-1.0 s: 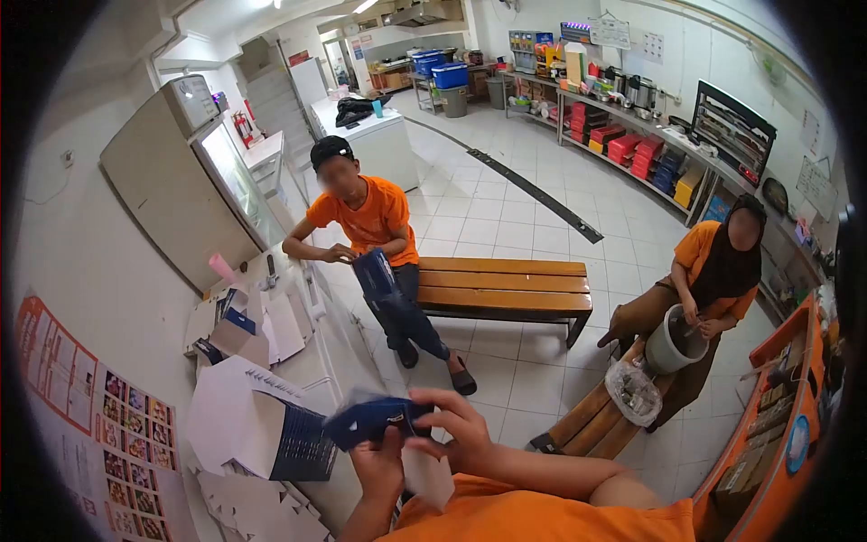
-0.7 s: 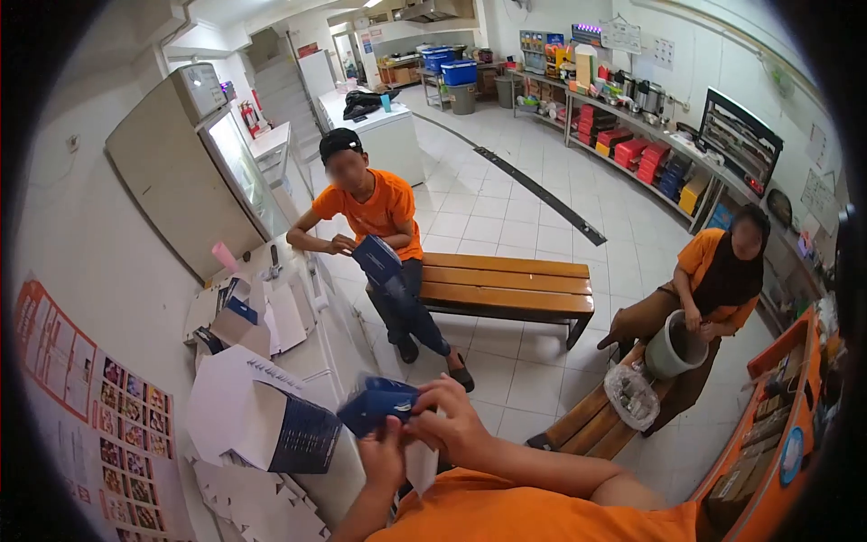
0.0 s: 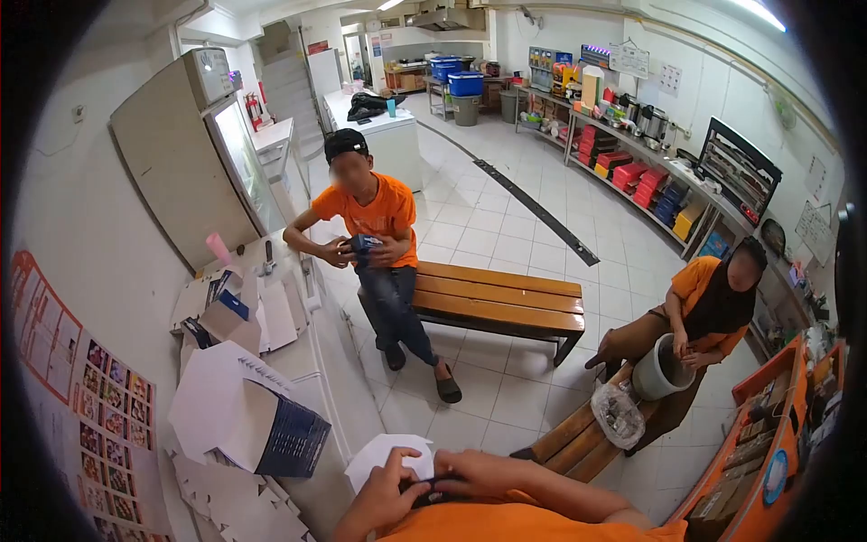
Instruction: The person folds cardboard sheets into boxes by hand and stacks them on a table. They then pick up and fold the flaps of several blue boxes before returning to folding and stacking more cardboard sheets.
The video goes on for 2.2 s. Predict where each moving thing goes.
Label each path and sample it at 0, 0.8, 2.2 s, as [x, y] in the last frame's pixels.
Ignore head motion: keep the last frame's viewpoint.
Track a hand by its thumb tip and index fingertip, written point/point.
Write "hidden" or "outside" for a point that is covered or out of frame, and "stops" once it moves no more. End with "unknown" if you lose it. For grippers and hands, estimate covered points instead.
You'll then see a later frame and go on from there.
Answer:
dark blue cardboard box with white interior: [404, 477] [365, 468] [236, 417]
left hand: [426, 480]/[414, 455] [402, 491]/[357, 456] [237, 470]/[226, 451]
right hand: [438, 473]/[443, 461] [380, 446]/[364, 417] [252, 372]/[250, 364]

